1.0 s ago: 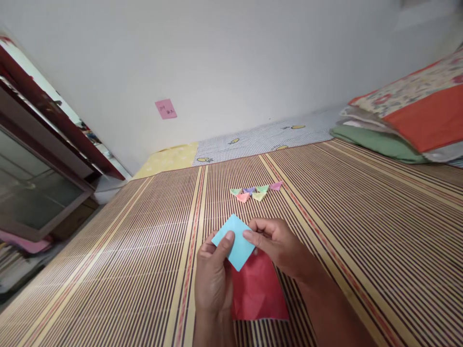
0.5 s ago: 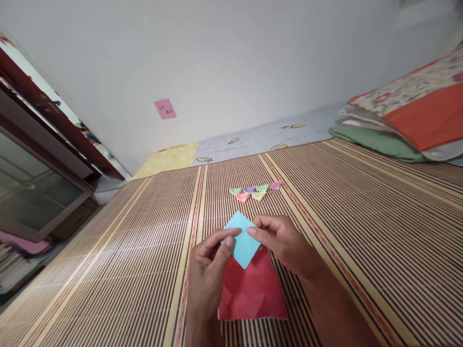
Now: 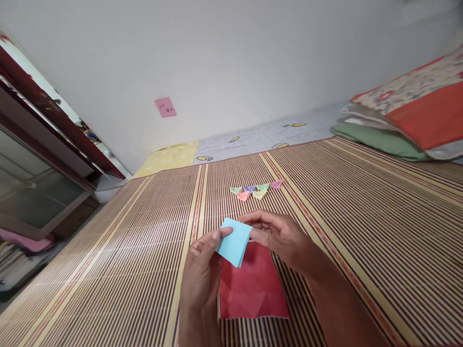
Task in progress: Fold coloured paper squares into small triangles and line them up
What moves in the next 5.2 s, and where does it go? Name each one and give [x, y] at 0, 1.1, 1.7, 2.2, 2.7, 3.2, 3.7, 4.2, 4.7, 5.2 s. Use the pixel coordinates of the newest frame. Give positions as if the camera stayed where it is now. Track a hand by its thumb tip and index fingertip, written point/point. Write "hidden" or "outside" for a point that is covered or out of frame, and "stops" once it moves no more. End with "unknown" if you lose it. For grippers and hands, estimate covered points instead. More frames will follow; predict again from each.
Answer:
light blue folded paper: [234, 242] [240, 242] [240, 240] [240, 244] [238, 244] [240, 248] [245, 255] [243, 251] stops
left hand: [220, 230]/[227, 229] [226, 229]/[233, 226] [227, 228]/[234, 225] [232, 228]/[238, 226] [236, 232]/[241, 234] [241, 235]/[242, 247] [250, 243]/[242, 260] [245, 240]/[234, 252] [239, 237]/[233, 247] [239, 236]/[232, 248]
right hand: [248, 232]/[239, 221] [247, 245]/[239, 226] [249, 247]/[236, 226] [248, 235]/[242, 236] [249, 229]/[253, 241] [250, 232]/[257, 243] [247, 236]/[255, 244] [248, 234]/[260, 246] stops

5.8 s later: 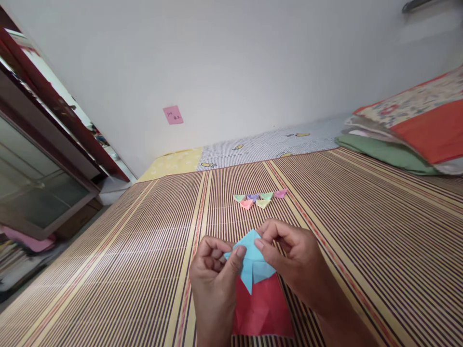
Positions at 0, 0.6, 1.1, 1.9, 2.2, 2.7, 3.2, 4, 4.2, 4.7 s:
light blue folded paper: [251, 259] [251, 258] [249, 267] [251, 267] [250, 266] [243, 259] [239, 258] [251, 259] [255, 260] [259, 259]
left hand: [243, 245]/[229, 254] [228, 240]/[226, 235] [254, 259]/[247, 257] [260, 259]/[250, 270] [257, 255]/[252, 269] [243, 246]/[237, 255] [239, 245]/[236, 255] [253, 251]/[248, 262] [252, 249]/[257, 261] [244, 248]/[249, 251]
right hand: [256, 241]/[268, 256] [259, 240]/[270, 255] [255, 248]/[268, 263] [255, 249]/[269, 264] [255, 249]/[269, 262] [249, 251]/[255, 255] [250, 247]/[262, 266] [252, 241]/[258, 254] [254, 240]/[261, 252] [256, 238]/[263, 250]

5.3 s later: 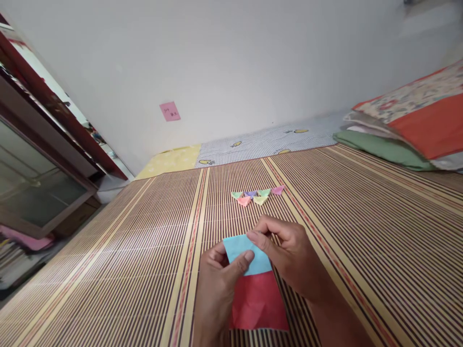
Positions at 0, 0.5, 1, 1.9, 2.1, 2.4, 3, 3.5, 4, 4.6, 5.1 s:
light blue folded paper: [247, 254] [237, 241] [232, 240] [243, 245] [247, 242] [248, 239] [248, 239] [238, 248] [230, 251] [231, 243] [233, 238]
left hand: [257, 255]/[251, 249] [243, 241]/[239, 237] [239, 241]/[238, 237] [248, 247]/[246, 246] [251, 250]/[245, 245] [237, 242]/[241, 234] [245, 252]/[237, 267] [228, 250]/[231, 234] [211, 238]/[223, 234] [226, 242]/[227, 233] [235, 241]/[235, 238]
right hand: [249, 231]/[259, 250] [254, 241]/[268, 254] [244, 245]/[257, 256] [246, 247]/[253, 255] [249, 243]/[252, 251] [254, 238]/[260, 249] [248, 244]/[252, 251] [254, 241]/[239, 249] [246, 243]/[231, 245] [244, 245]/[238, 250] [244, 240]/[247, 252]

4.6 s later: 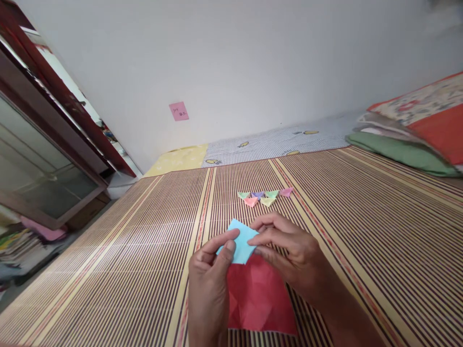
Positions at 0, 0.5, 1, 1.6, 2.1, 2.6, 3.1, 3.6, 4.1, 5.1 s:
light blue folded paper: [240, 242] [243, 237] [239, 241] [240, 246] [244, 247] [246, 250] [247, 251] [248, 249] [248, 252] [253, 246]
left hand: [235, 240]/[236, 232] [245, 241]/[244, 237] [240, 238]/[237, 241] [243, 239]/[244, 240] [250, 242]/[250, 242] [252, 246]/[253, 245] [255, 245]/[251, 256] [244, 238]/[244, 236] [249, 243]/[247, 238] [261, 246]/[246, 235]
right hand: [254, 245]/[247, 249] [254, 239]/[257, 252] [250, 241]/[258, 259] [253, 242]/[256, 247] [254, 242]/[257, 247] [256, 242]/[255, 244] [258, 242]/[263, 253] [260, 238]/[262, 249] [258, 240]/[258, 251] [266, 234]/[266, 243]

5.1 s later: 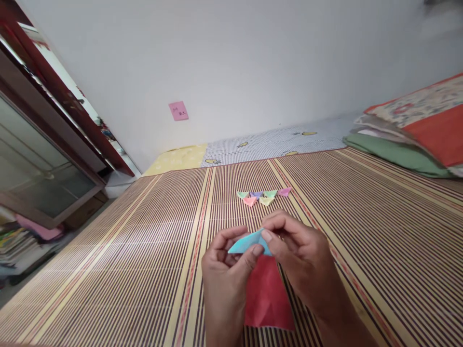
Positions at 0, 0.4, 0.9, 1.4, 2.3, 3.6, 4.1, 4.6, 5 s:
light blue folded paper: [252, 243] [255, 241] [251, 239] [256, 236] [261, 235] [260, 236] [260, 235] [262, 234] [246, 243]
left hand: [260, 244]/[245, 233] [252, 241]/[252, 249] [245, 237]/[246, 235] [244, 236]/[239, 233] [247, 240]/[242, 244] [246, 242]/[228, 232] [248, 239]/[252, 246] [242, 237]/[251, 240] [254, 246]/[250, 252]
right hand: [265, 231]/[265, 240] [263, 227]/[261, 234] [266, 229]/[262, 233] [270, 229]/[266, 232] [266, 227]/[263, 231] [266, 223]/[264, 231] [268, 222]/[266, 229] [270, 222]/[266, 229] [253, 232]/[251, 240]

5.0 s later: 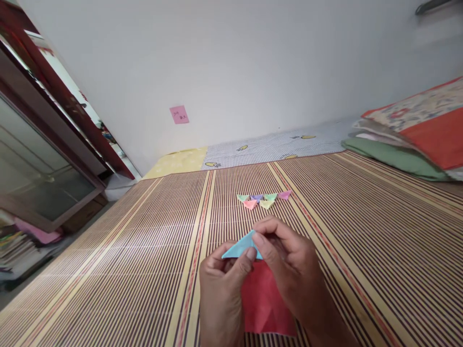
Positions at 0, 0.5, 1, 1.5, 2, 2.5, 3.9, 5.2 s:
light blue folded paper: [247, 247] [246, 251] [234, 239] [239, 242] [245, 246] [246, 248] [246, 253] [252, 256]
left hand: [255, 249]/[251, 255] [260, 258]/[252, 263] [240, 243]/[234, 242] [246, 244]/[244, 251] [250, 248]/[249, 261] [253, 249]/[250, 264] [256, 257]/[249, 273] [241, 245]/[238, 255]
right hand: [254, 235]/[252, 243] [251, 239]/[254, 252] [242, 242]/[247, 258] [254, 233]/[265, 255] [253, 246]/[270, 268] [254, 243]/[248, 238] [255, 245]/[260, 248] [255, 237]/[264, 256]

